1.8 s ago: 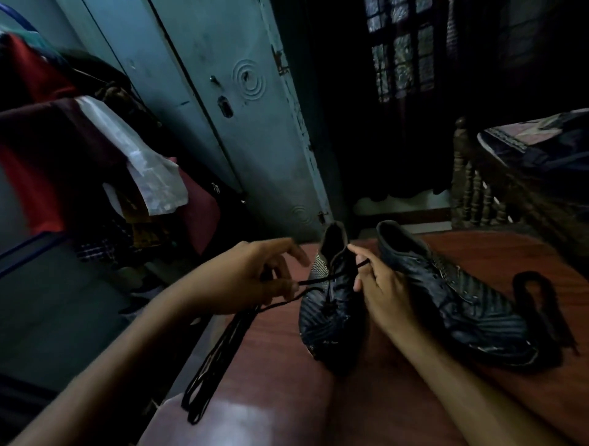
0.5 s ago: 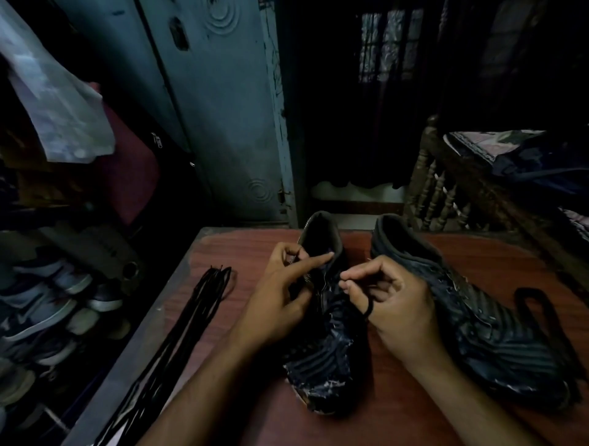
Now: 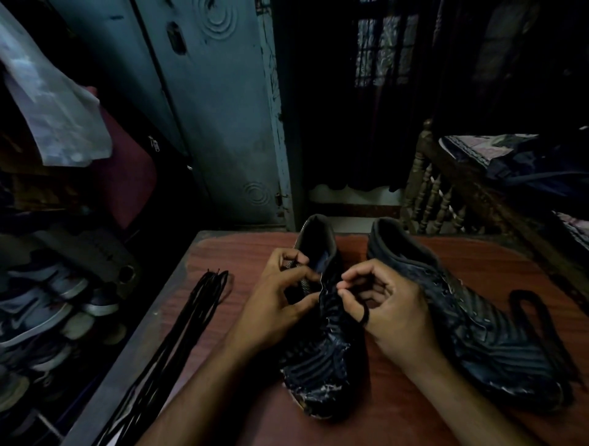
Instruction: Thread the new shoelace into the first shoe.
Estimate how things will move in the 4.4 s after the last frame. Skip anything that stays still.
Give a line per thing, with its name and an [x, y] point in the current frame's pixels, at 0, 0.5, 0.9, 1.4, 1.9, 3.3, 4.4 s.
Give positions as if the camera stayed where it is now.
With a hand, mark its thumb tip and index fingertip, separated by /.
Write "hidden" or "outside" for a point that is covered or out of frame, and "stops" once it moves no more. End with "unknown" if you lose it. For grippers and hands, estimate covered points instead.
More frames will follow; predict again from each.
black shoelace: [364, 313] [368, 314] [367, 314] [364, 316] [369, 313] [369, 309] [315, 292]
left hand: [323, 295]/[323, 283] [321, 288]/[324, 288] [323, 297]/[327, 290] [327, 297]/[330, 291] [327, 294]/[326, 297] [329, 294]/[340, 287] [301, 304]/[300, 298]
right hand: [341, 291]/[345, 283] [340, 293]/[339, 279] [343, 295]/[338, 281] [339, 296]/[340, 282] [336, 298]/[343, 278] [336, 301]/[345, 283] [354, 284]/[357, 283]

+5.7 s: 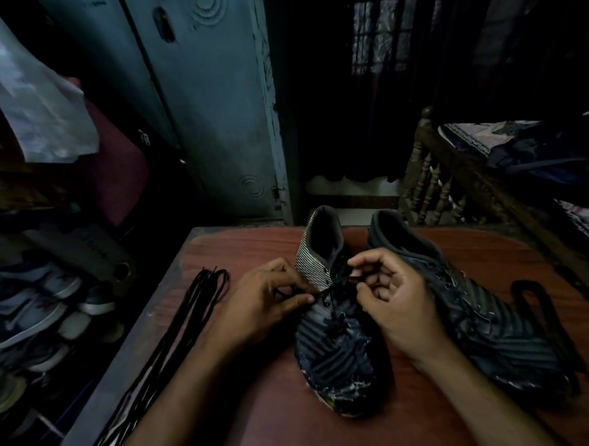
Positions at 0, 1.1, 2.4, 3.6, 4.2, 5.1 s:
worn black striped shoe: [335, 315] [330, 315] [337, 322] [319, 337] [320, 329] [317, 304]
black shoelace: [324, 293] [310, 283] [330, 302] [313, 324] [326, 308] [302, 286]
left hand: [314, 299]/[319, 291] [283, 273]/[273, 279] [321, 289]/[330, 291] [293, 255]/[273, 279] [335, 324]/[332, 265] [299, 259]/[301, 256]
right hand: [353, 284]/[349, 267] [345, 294]/[347, 290] [343, 298]/[344, 290] [323, 320]/[313, 282] [330, 310]/[340, 294] [334, 307]/[332, 292]

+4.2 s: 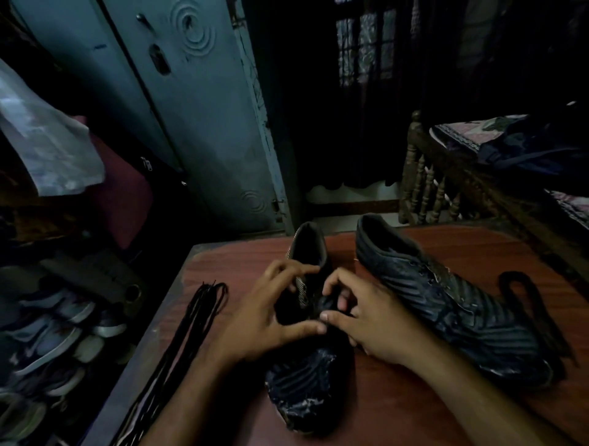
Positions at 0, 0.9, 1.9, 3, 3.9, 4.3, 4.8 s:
worn black striped shoe: [308, 331] [304, 307] [323, 325] [323, 320] [308, 308] [300, 305] [305, 308]
black shoelace: [315, 311] [291, 292] [332, 344] [262, 326] [288, 288] [273, 317] [264, 298]
left hand: [324, 326]/[319, 270] [286, 267]/[289, 264] [339, 262]/[331, 238] [291, 291]/[284, 305] [286, 297]/[286, 272] [268, 293]/[274, 275] [270, 290]/[264, 285]
right hand: [320, 312]/[328, 297] [322, 310]/[320, 296] [307, 297]/[306, 280] [343, 263]/[353, 220] [313, 295]/[314, 322] [302, 318]/[307, 342] [306, 271]/[295, 244]

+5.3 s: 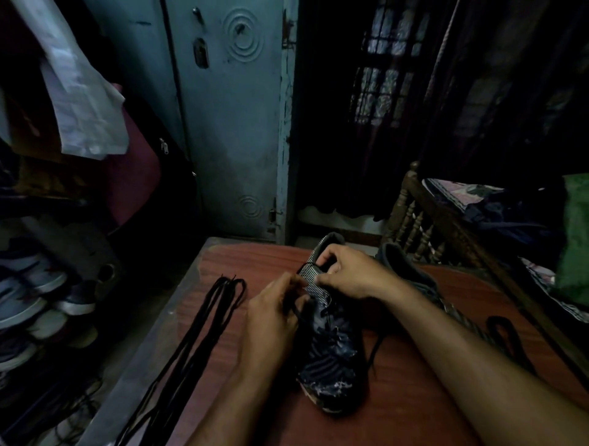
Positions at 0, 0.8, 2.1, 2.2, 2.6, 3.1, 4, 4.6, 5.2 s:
black shoelace: [306, 299] [306, 321] [313, 324] [315, 324] [331, 310] [343, 293] [381, 317] [374, 301] [377, 288]
left hand: [306, 299]/[309, 290] [315, 305]/[316, 281] [319, 315]/[322, 292] [323, 316]/[326, 285] [320, 305]/[330, 277] [308, 294]/[325, 268] [321, 290]/[331, 270] [320, 294]/[333, 274] [314, 299]/[339, 279]
right hand: [312, 275]/[315, 265] [326, 307]/[331, 285] [335, 301]/[343, 293] [339, 302]/[348, 293] [340, 302]/[351, 292] [366, 276]/[374, 269] [413, 273]/[391, 284] [392, 283]/[401, 279] [417, 267]/[408, 275]

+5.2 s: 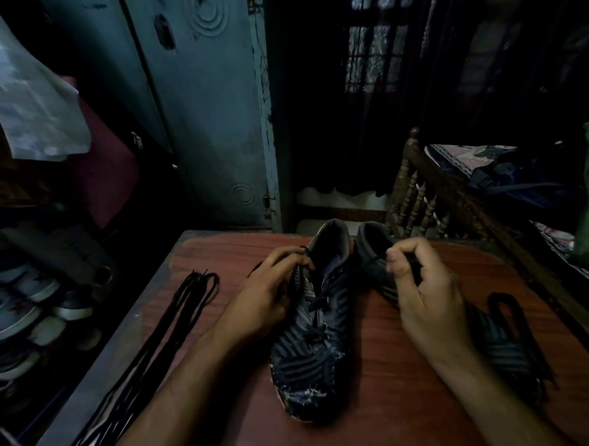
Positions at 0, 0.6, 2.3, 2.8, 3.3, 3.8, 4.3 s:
worn black striped shoe: [316, 322] [324, 324] [333, 311] [335, 315] [336, 319] [343, 322] [357, 325]
black shoelace: [350, 278] [400, 259] [366, 277] [365, 275] [364, 273] [412, 313] [358, 286]
left hand: [291, 291]/[314, 268] [293, 298]/[317, 268] [263, 245]/[267, 251] unknown
right hand: [393, 249]/[386, 260] [440, 233]/[412, 245] [434, 255]/[410, 275] unknown

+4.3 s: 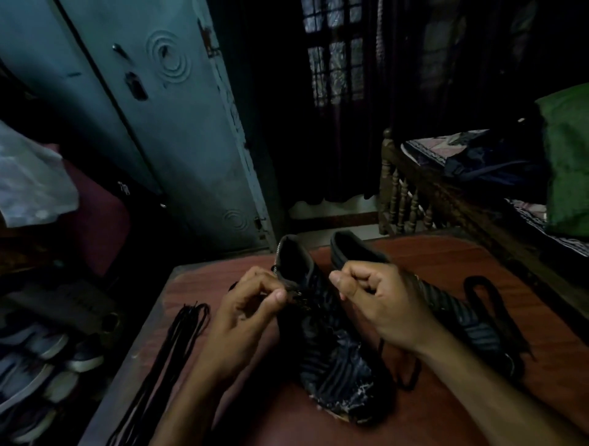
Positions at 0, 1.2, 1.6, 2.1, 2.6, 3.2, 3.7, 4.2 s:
worn black striped shoe: [324, 331] [316, 333] [320, 333] [316, 336] [298, 351] [295, 351] [293, 354] [298, 351]
black shoelace: [322, 294] [311, 294] [314, 297] [297, 285] [299, 308] [299, 304] [303, 310] [308, 304]
left hand: [286, 293]/[284, 307] [269, 298]/[279, 292] [308, 299]/[312, 294] [285, 284]/[289, 289] [281, 295]/[299, 296] [292, 300]/[294, 291] [298, 309]/[300, 309] [296, 307]/[302, 308]
right hand: [331, 271]/[350, 300] [337, 267]/[354, 298] [322, 282]/[321, 297] [320, 302]/[306, 263] [311, 313]/[314, 298] [310, 307]/[314, 298] [312, 304]/[314, 297] [315, 301]/[317, 293]

